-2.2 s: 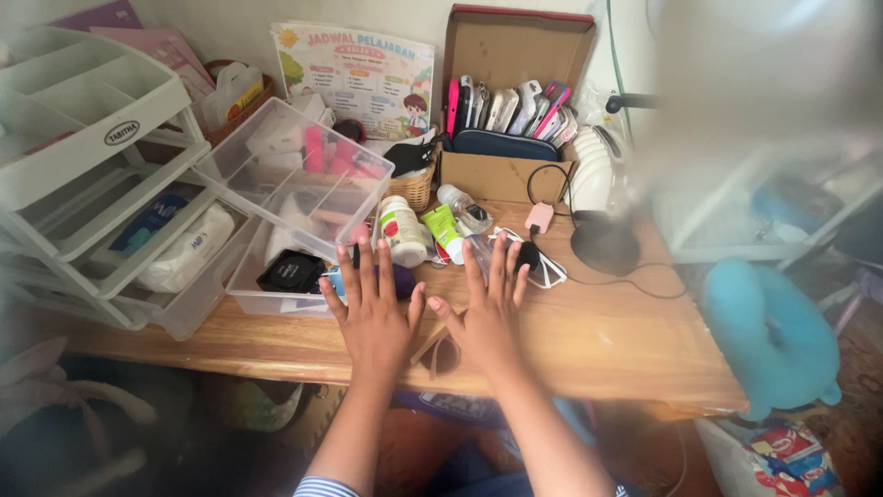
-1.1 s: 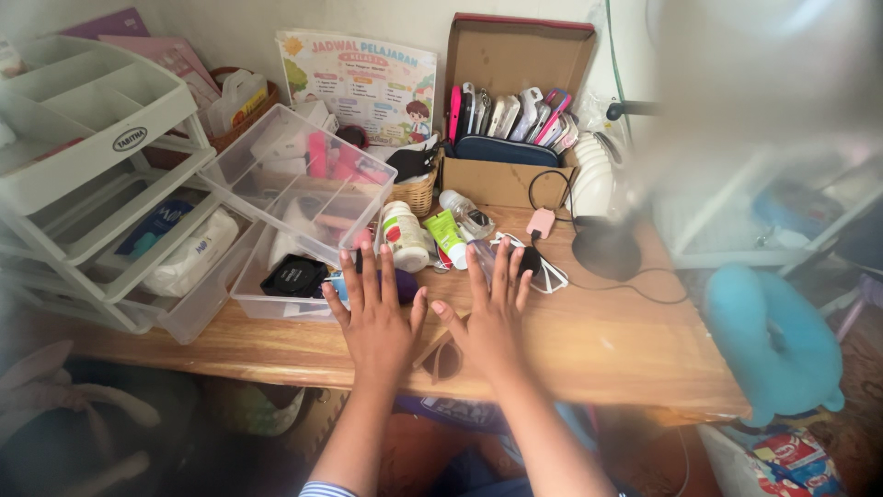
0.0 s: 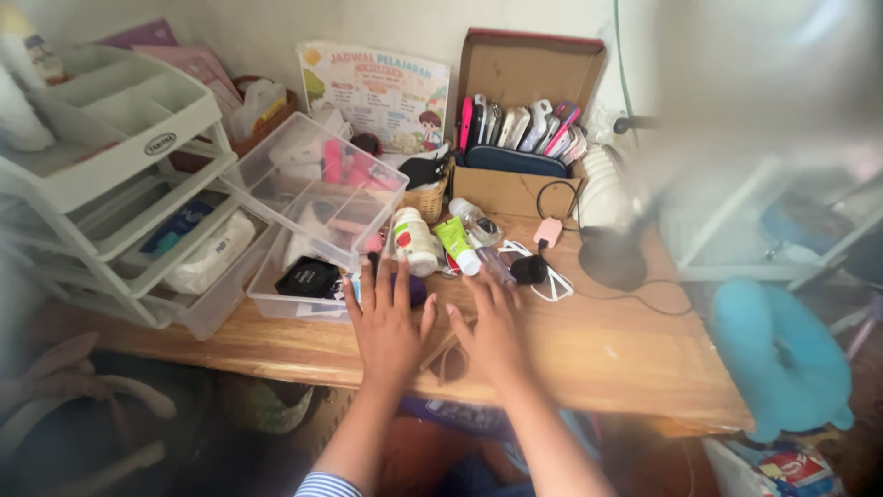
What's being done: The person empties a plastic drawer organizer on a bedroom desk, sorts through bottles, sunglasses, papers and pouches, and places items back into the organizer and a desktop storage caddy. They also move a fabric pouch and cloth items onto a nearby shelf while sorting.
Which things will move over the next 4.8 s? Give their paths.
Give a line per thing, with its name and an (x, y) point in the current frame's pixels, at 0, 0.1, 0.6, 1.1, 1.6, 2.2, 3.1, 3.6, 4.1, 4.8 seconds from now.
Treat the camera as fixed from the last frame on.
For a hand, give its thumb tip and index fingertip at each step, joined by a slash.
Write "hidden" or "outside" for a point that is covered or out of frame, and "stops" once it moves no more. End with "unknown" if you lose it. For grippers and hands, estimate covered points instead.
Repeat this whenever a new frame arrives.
clear plastic drawer with dividers: (316, 186) (316, 186) (318, 185) (300, 193) (425, 251) (562, 357) (465, 360) (335, 299) (321, 260) (575, 286)
left hand: (433, 297)/(401, 258) (432, 298)/(407, 268) (364, 270)/(344, 232) (257, 233)/(251, 226) (390, 353)/(371, 332) (447, 379)/(455, 344) (342, 340)/(355, 335) (268, 360)/(244, 370) (287, 324)/(226, 310) (503, 338)/(477, 296)
right hand: (450, 309)/(468, 275) (453, 311)/(464, 283) (448, 310)/(459, 304) (448, 310)/(455, 304) (533, 289)/(501, 251) (629, 383)/(608, 349) (554, 300)/(493, 315) (444, 318)/(437, 279) (387, 312)/(409, 236) (598, 367)/(621, 335)

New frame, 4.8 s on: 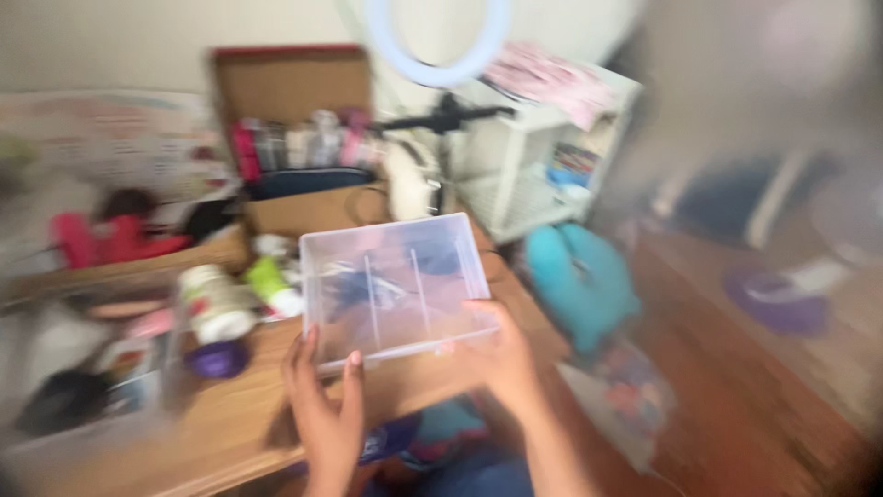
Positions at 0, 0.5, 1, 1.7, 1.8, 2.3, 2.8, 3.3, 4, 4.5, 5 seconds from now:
clear plastic drawer with dividers: (397, 290) (452, 329) (442, 314) (430, 305) stops
teal neck pillow: (579, 280) (579, 280) (579, 280) (579, 280) (579, 280) (579, 280) (579, 280) (579, 280) (631, 301) (690, 337) (690, 337)
pink floral cloth: hidden (522, 284) (522, 284) (522, 284) (522, 284) (522, 284) (522, 284) (522, 284) (522, 284) (562, 256) (576, 241)
left hand: (354, 361)/(314, 331) (385, 392)/(350, 360) (404, 378)/(364, 351) (500, 379)/(507, 317) (498, 362)/(506, 310) (487, 372)/(508, 334) (487, 376)/(512, 345) (525, 403)/(517, 368) (557, 402)/(551, 365) (578, 396)/(561, 352) (583, 382)/(574, 361)
right hand: (452, 348)/(463, 310) (477, 397)/(512, 349) (480, 369)/(533, 326) (526, 375)/(540, 318) (509, 369)/(516, 313) (513, 371)/(526, 322) (535, 387)/(547, 322) (545, 350)/(538, 328) (601, 364)/(620, 330) (550, 301)/(566, 274) (503, 244)/(516, 235)

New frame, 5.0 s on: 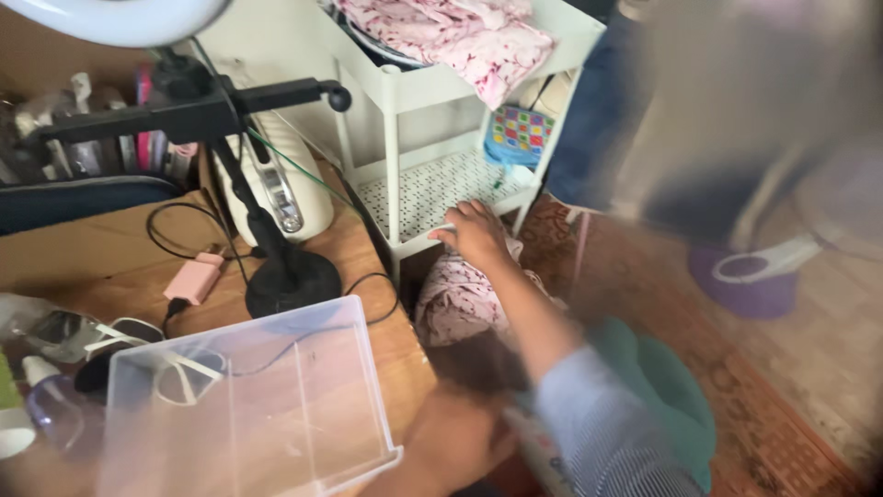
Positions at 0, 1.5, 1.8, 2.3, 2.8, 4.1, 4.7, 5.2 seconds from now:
pink floral cloth: (448, 39) (409, 6) outside (568, 269) (454, 321) (356, 411) (336, 471) (336, 471)
pink floral cloth: (462, 293) (462, 293) (462, 293) hidden hidden (546, 292) (520, 286) (455, 280)
left hand: (515, 438)/(506, 406) (541, 403)/(514, 351) (448, 237)/(445, 215) (487, 273)/(413, 146) (437, 264)/(420, 266) (362, 331)/(334, 291) (481, 239)/(477, 209) (419, 177)/(462, 177)
right hand: (432, 235)/(450, 222) (461, 94)/(451, 39) outside (617, 220)/(600, 203) (493, 200)/(481, 177) (614, 248)/(595, 234) (590, 150)/(564, 144) (534, 186)/(465, 188)

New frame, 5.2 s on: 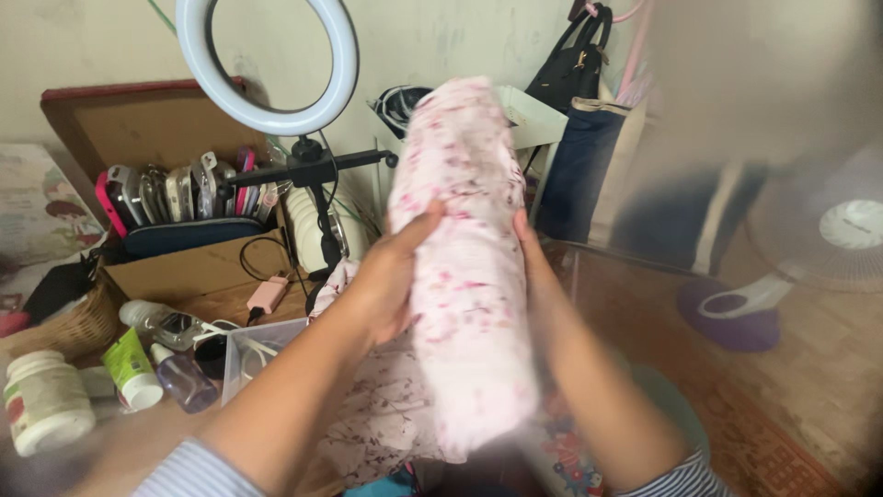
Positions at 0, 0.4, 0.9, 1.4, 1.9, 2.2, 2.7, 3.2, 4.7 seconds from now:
pink floral cloth: (375, 407) (390, 459) (436, 397) (539, 245) (450, 101) stops
pink floral cloth: (462, 262) (382, 348) (443, 316) (553, 212) (470, 81) (464, 81) (481, 88) stops
navy patterned prayer mat: (487, 349) (487, 349) (487, 349) (487, 349) (487, 349) (487, 349) (487, 349) (503, 336) (581, 321)
left hand: (439, 205)/(467, 211) (336, 326)/(297, 330) (414, 276)/(418, 266) (453, 237)/(442, 244) (445, 285)/(439, 283) (450, 293)/(441, 282) (454, 324)/(446, 298) (455, 340)/(450, 316) (492, 201)/(478, 175)
right hand: (520, 219)/(471, 226) (431, 324)/(467, 295) (484, 288)/(453, 294) (620, 197)/(578, 184) (478, 35)/(451, 27) (490, 82)/(481, 82) (535, 356)/(540, 347) (537, 334)/(542, 332) (636, 264)/(626, 262)

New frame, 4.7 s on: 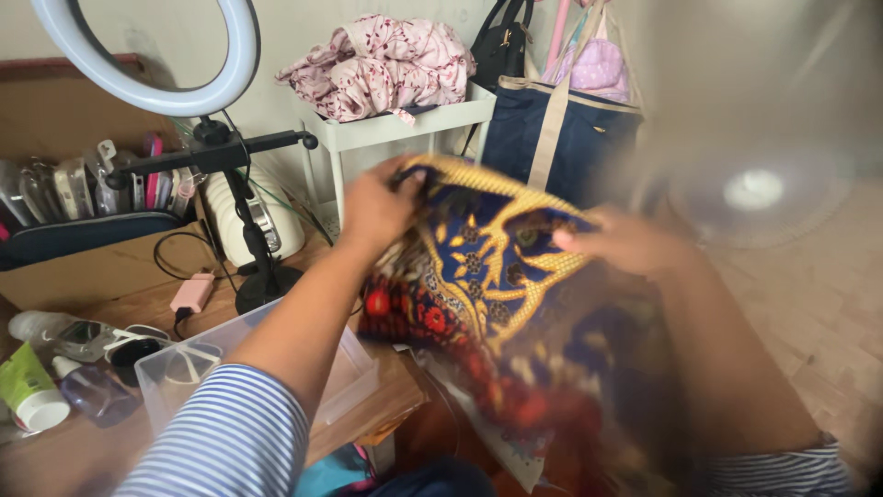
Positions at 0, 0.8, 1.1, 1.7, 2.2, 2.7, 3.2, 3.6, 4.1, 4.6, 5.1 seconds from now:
navy patterned prayer mat: (497, 290) (525, 275) (522, 279) (262, 162) (288, 317) (288, 333) (445, 238) outside (391, 39) (393, 46) (411, 76)
left hand: (426, 182)/(411, 156) (353, 206)/(415, 251) (379, 233)/(365, 142) outside (125, 269)/(72, 238) (235, 357)/(245, 311) (399, 233)/(416, 169) unknown
right hand: (567, 236)/(559, 235) (694, 116)/(642, 110) (699, 17)/outside (536, 182)/(546, 140) (414, 237)/(432, 214) (406, 278)/(407, 301) (510, 241)/(545, 194) (540, 2)/outside (482, 78)/(469, 45) (483, 111)/(478, 78) (471, 179)/(483, 130)

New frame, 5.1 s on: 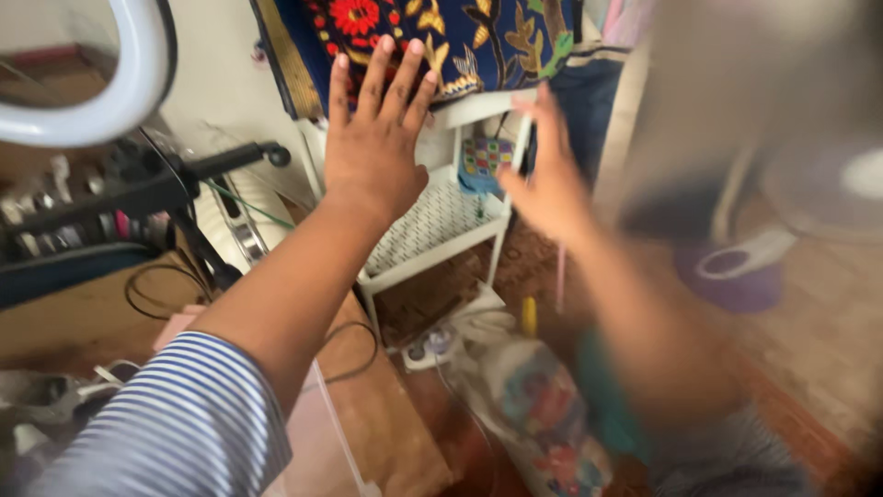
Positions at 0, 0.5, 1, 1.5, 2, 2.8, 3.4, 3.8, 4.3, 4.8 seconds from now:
navy patterned prayer mat: (428, 48) (407, 65) (407, 65) (407, 65) (407, 65) (407, 65) (407, 65) (407, 65) hidden hidden
white tote bag with colorful print: (535, 403) (536, 430) (561, 431) (575, 453) outside (491, 263) (401, 225) (394, 220) stops
small blue pouch with multicolored squares: (484, 163) (484, 163) (484, 163) (484, 163) (484, 163) (484, 163) (484, 163) (492, 159) (453, 181) (450, 181)
left hand: (417, 165)/(432, 67) (485, 397)/(497, 302) outside/(468, 412) (470, 362)/(493, 380) (485, 397)/(484, 446) (489, 452)/(466, 412) (489, 446)/(466, 409) (493, 448)/(467, 414) (490, 462)/(463, 428) (482, 475)/(454, 453)
right hand: (507, 174)/(522, 112) (519, 375)/(537, 328) (614, 421)/(626, 387) (658, 413)/(710, 382) outside/(523, 450) (592, 216)/(572, 195) (443, 171)/(445, 182) (474, 194)/(477, 183) (478, 203)/(472, 204) (471, 287)/(479, 287)

